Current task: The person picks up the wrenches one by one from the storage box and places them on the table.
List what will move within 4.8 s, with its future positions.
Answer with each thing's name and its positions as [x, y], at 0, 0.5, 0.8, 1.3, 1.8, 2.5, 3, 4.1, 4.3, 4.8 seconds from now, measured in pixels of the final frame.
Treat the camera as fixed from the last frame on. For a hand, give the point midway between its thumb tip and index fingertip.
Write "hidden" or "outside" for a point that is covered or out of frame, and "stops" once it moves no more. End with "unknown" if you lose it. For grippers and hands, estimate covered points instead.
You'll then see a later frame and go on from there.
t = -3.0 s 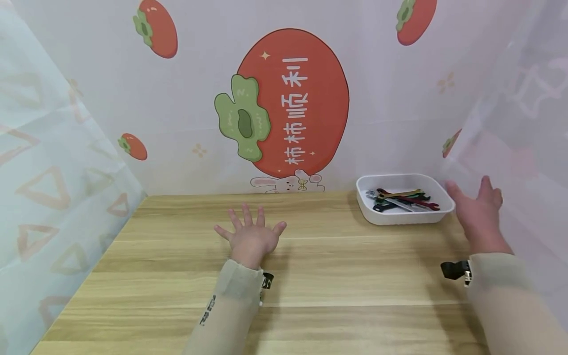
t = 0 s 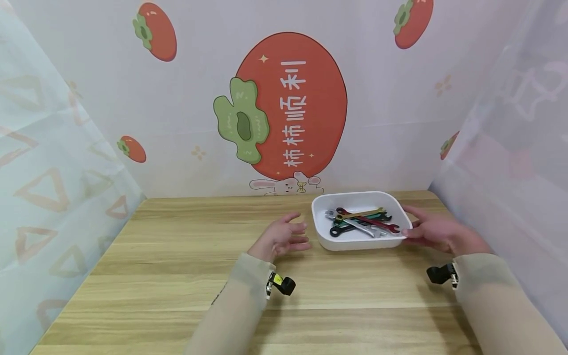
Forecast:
white plastic storage box: [361, 221] [347, 226] [344, 227] [331, 230] [312, 238] [303, 246] [302, 251] stops
left hand: [304, 219] [302, 221] [299, 222] [285, 225] [265, 235] [254, 244] [253, 249] stops
right hand: [402, 220] [385, 226] [381, 228] [370, 236] [352, 243] [344, 255] [343, 262] [338, 258] stops

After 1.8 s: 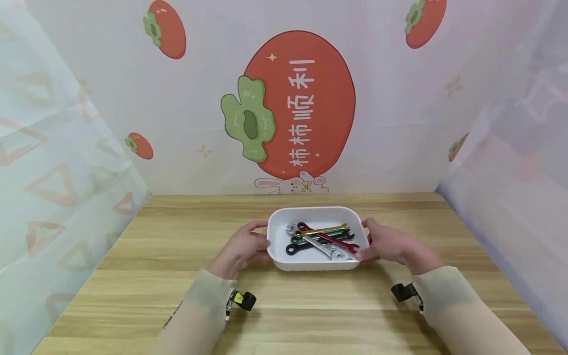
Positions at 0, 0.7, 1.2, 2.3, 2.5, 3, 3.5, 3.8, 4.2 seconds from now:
white plastic storage box: [317, 239] [308, 246] [307, 252] stops
left hand: [270, 235] [259, 243] [258, 248] [259, 250] [258, 250] [260, 249] [260, 249] [259, 244] [265, 226]
right hand: [358, 244] [349, 256] [349, 263] [344, 258] stops

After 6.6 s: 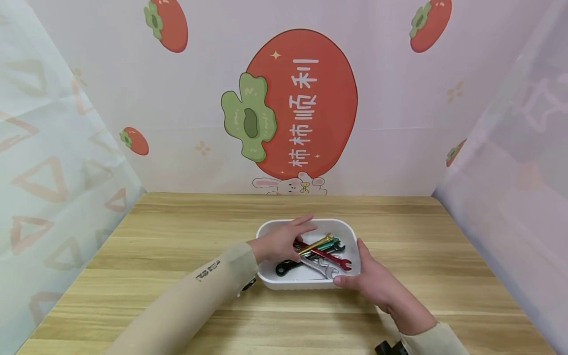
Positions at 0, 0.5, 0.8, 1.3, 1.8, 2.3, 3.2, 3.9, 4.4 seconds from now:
gold ratchet wrench: [311, 247] [311, 245] [310, 243] [310, 247] [300, 229] [288, 219] [252, 214] [186, 243] [144, 256]
left hand: [311, 245] [307, 243] [306, 239] [303, 242] [300, 234] [290, 224] [254, 218] [185, 243] [140, 257]

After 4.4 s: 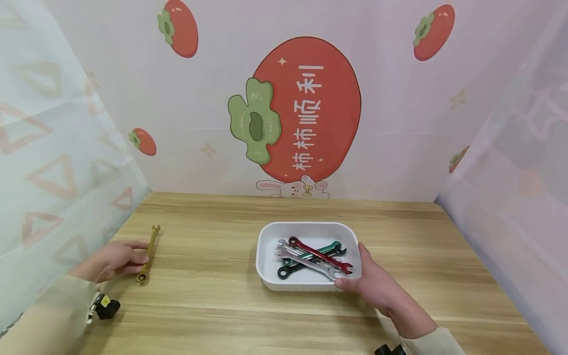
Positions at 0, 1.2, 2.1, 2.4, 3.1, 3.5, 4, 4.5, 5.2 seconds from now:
gold ratchet wrench: [150, 253] [136, 258] stops
silver open-end wrench: [307, 263] [307, 263] [307, 263] [307, 263] [307, 263] [310, 265] [309, 265] [306, 260] [299, 252]

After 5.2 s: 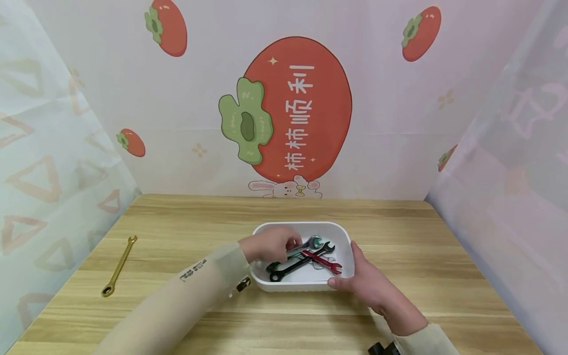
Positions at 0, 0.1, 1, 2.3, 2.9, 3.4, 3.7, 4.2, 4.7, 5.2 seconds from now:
silver open-end wrench: [292, 251] [289, 249] [264, 226] [166, 264] [162, 267] [162, 269] [145, 274] [128, 272] [126, 272] [124, 270]
left hand: [293, 255] [292, 253] [265, 225] [166, 259] [159, 264] [157, 248] [142, 252] [127, 251] stops

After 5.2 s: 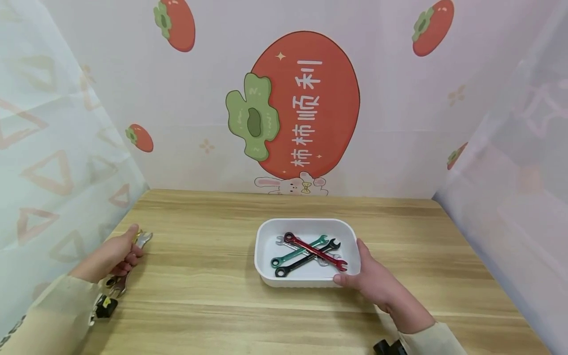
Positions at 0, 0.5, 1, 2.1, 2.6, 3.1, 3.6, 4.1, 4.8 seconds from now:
red ratchet wrench: [315, 251] [315, 251] [315, 251] [307, 264] [307, 265] [305, 265] [303, 257] [298, 238] [273, 214]
left hand: [136, 241] [198, 213] [297, 219] [314, 249] [311, 257] [310, 256] [309, 252] [305, 237] [277, 209]

